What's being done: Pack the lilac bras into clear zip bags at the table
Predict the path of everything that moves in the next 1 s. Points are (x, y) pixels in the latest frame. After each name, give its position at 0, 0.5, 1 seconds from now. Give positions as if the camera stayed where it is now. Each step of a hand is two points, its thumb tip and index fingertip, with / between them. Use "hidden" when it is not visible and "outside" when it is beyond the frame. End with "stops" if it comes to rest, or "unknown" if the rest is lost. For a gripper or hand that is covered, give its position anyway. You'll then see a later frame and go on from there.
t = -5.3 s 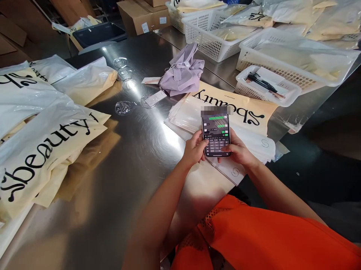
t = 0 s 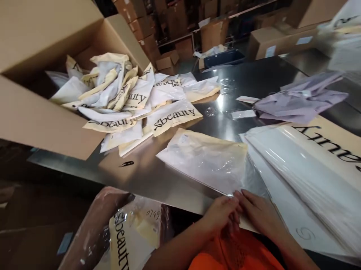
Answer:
clear zip bag with cream backing: (206, 159) (221, 170) (214, 171)
left hand: (238, 196)/(240, 213) (169, 175)/(170, 187) (192, 194)/(187, 189)

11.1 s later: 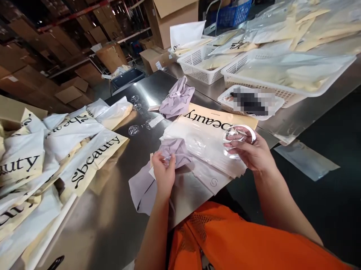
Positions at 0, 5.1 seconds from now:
left hand: (172, 155)/(164, 155) (145, 194)/(138, 188)
right hand: (230, 143)/(232, 129) (171, 170)/(171, 167)

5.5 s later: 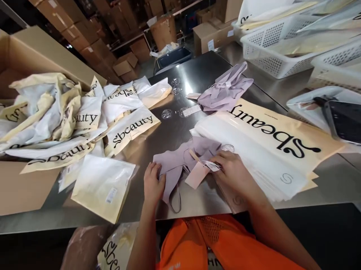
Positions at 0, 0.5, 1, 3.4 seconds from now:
lilac bra with tag: (183, 159) (181, 161) (163, 171) (168, 166)
left hand: (162, 172)/(161, 164) (183, 155)/(183, 156) (119, 164)/(122, 169) (119, 181)/(122, 176)
right hand: (217, 167)/(209, 164) (204, 162)/(202, 155) (215, 162)/(214, 164) (187, 163)/(185, 161)

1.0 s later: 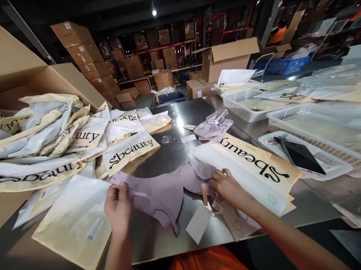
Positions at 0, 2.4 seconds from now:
clear zip bag with cream backing: (76, 219) (83, 211)
left hand: (124, 181)/(124, 187) (118, 202)/(120, 197)
right hand: (213, 183)/(211, 186) (191, 182)/(187, 181)

